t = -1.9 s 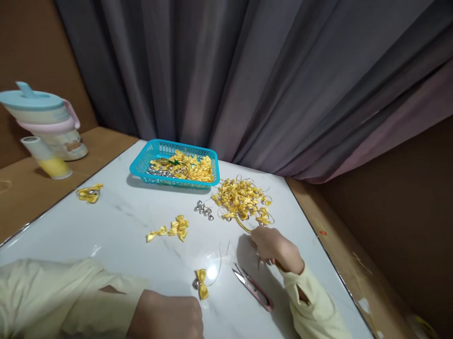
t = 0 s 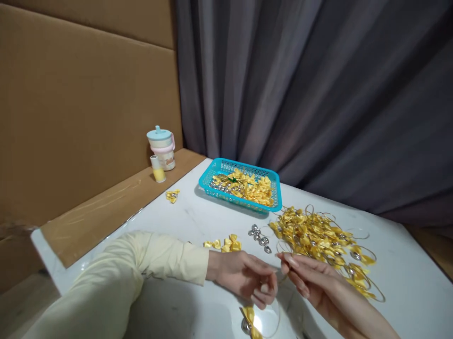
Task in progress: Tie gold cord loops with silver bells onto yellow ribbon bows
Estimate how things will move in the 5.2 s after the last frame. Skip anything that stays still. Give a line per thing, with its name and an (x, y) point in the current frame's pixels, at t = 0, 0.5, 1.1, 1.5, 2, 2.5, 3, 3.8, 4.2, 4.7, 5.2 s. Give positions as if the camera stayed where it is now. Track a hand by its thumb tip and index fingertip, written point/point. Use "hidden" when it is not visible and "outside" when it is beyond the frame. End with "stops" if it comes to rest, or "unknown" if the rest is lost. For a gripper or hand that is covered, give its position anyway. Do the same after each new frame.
gold cord loop: (282, 280) (268, 269) (279, 289) (279, 298) (278, 299) (289, 286) (315, 305) (298, 301) (302, 302) (304, 307) (295, 301)
left hand: (273, 267)/(272, 284) (263, 254)/(257, 260) (268, 278)/(258, 288) (273, 298)/(265, 305) (271, 304)/(266, 307) (293, 294)/(286, 317) (308, 307)/(297, 322) (296, 308)/(286, 318) (300, 298)/(296, 314) (296, 314)/(287, 316) (296, 318)/(293, 319)
right hand: (286, 259)/(278, 258) (280, 266)/(282, 274) (290, 298)/(292, 312) (291, 303)/(290, 315) (293, 312)/(285, 315) (289, 289)/(287, 303) (324, 314)/(315, 321) (305, 310)/(293, 319) (309, 309)/(301, 322) (312, 324)/(299, 324) (307, 312)/(299, 324)

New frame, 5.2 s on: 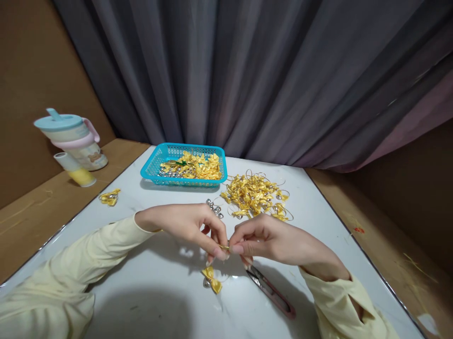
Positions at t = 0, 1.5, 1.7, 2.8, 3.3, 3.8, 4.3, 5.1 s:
yellow ribbon bow with silver bell: (211, 280) (211, 280) (211, 280) (211, 280) (211, 280) (214, 272) (235, 219) (235, 227)
gold cord loop: (225, 248) (230, 243) (235, 244) (230, 235) (257, 228) (256, 249) (238, 240) (240, 233)
left hand: (225, 260)/(226, 261) (228, 248)/(225, 258) (228, 247)/(225, 258) (229, 243)/(226, 256) (219, 247)/(220, 235) (214, 265)/(210, 266) (237, 222)/(233, 215) (234, 224)/(238, 225)
right hand: (229, 252)/(230, 262) (231, 250)/(230, 256) (230, 253)/(228, 254) (244, 240)/(226, 249) (271, 228)/(254, 237) (268, 248)/(262, 266) (242, 239)/(240, 252) (246, 231)/(240, 243)

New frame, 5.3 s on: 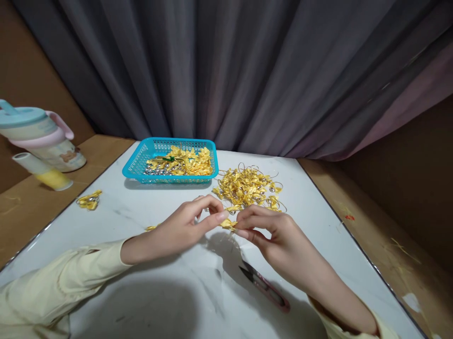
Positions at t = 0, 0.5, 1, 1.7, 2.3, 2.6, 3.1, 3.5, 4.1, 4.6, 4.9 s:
yellow ribbon bow with silver bell: (228, 224) (232, 222) (236, 224) (238, 223) (237, 223) (237, 218) (237, 218) (242, 222) (241, 226) (243, 222) (242, 216)
gold cord loop: (233, 232) hidden hidden (241, 240) (241, 234) (241, 233) (240, 238) (245, 242) (247, 245) (246, 242) (245, 237)
left hand: (227, 213)/(224, 221) (232, 226)/(231, 233) (236, 228)/(236, 230) (235, 227)/(238, 232) (235, 227)/(239, 231) (234, 221)/(234, 227) (234, 217)/(230, 231) (236, 219)/(230, 234) (237, 222)/(231, 237) (237, 217)/(232, 235) (238, 211)/(233, 229)
right hand: (241, 230)/(233, 242) (245, 230)/(240, 242) (244, 225)/(240, 237) (248, 229)/(242, 234) (250, 228)/(241, 236) (246, 222)/(239, 230) (244, 221)/(242, 227) (244, 213)/(245, 208) (246, 222)/(241, 222) (252, 228)/(249, 224) (257, 228)/(247, 226)

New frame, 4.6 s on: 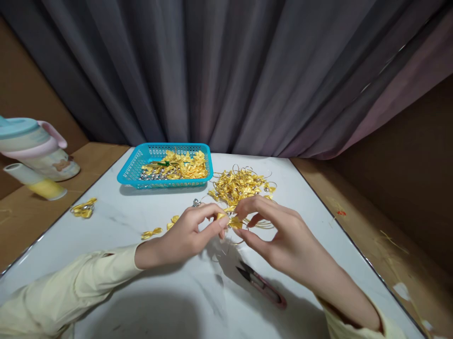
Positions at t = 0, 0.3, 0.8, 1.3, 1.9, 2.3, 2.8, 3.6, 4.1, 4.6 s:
yellow ribbon bow with silver bell: (230, 220) (228, 215) (227, 214) (228, 215) (227, 216) (229, 218) (233, 230) stops
left hand: (227, 217)/(223, 235) (228, 211)/(224, 229) (227, 211)/(224, 230) (227, 211)/(223, 230) (227, 211)/(223, 231) (227, 215)/(223, 233) (229, 232)/(231, 241) (225, 233)/(229, 240) (225, 229)/(224, 238) (226, 231)/(225, 241)
right hand: (241, 226)/(238, 222) (245, 226)/(236, 225) (244, 231)/(233, 222) (245, 227)/(234, 221) (242, 227)/(231, 226) (245, 232)/(235, 227) (237, 233)/(238, 227) (233, 237)/(239, 228) (231, 231)/(236, 225) (244, 245)/(228, 227)

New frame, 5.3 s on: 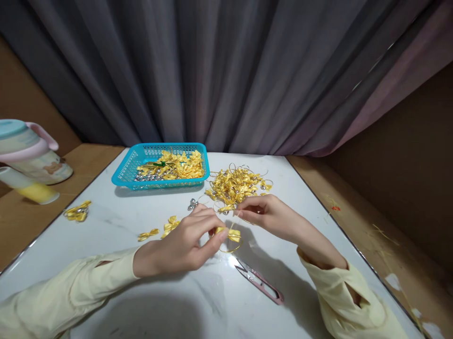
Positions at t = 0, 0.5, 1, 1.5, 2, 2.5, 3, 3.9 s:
yellow ribbon bow with silver bell: (228, 234) (226, 231) (224, 230) (222, 224) (207, 199) (200, 190) (212, 208) (216, 211)
gold cord loop: (231, 250) (228, 246) (227, 244) (226, 237) (224, 232) (222, 226) (220, 219) (220, 227)
sewing needle with thread: (233, 217) (237, 191) (311, 154) (341, 152) (330, 242) (253, 232) (220, 228) (225, 224)
left hand: (226, 231)/(224, 241) (226, 228)/(221, 239) (224, 227)/(213, 238) (221, 220)/(216, 231) (211, 199)/(208, 211) (202, 186)/(203, 198) (209, 200)/(209, 218) (213, 206)/(211, 225)
right hand: (235, 212)/(235, 219) (254, 188)/(248, 175) (322, 154)/(313, 154) (345, 154)/(350, 137) (327, 277)/(302, 257) unknown

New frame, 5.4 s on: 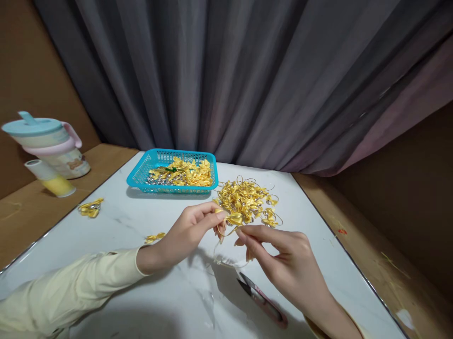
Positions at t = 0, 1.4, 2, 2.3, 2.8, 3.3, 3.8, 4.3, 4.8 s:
yellow ribbon bow with silver bell: (229, 218) (232, 228) (234, 231) (234, 234) (234, 232) (234, 231) (234, 238) (233, 230) (231, 225)
gold cord loop: (231, 233) (232, 244) (232, 247) (233, 249) (234, 248) (234, 247) (234, 254) (232, 247) (231, 243)
sewing needle with thread: (234, 227) (241, 237) (239, 241) hidden hidden hidden (241, 247) hidden hidden
left hand: (227, 211)/(224, 231) (231, 223)/(225, 242) (231, 227)/(225, 247) (233, 229)/(225, 247) (232, 227)/(226, 247) (232, 226)/(225, 246) (232, 233)/(224, 251) (230, 226)/(226, 245) (228, 220)/(225, 239)
right hand: (246, 232)/(235, 241) (252, 242)/(241, 252) (245, 244)/(246, 270) (247, 245)/(253, 276) (246, 245)/(248, 270) (247, 245)/(247, 269) (249, 248)/(246, 273) (243, 242)/(244, 268) (236, 239)/(235, 257)

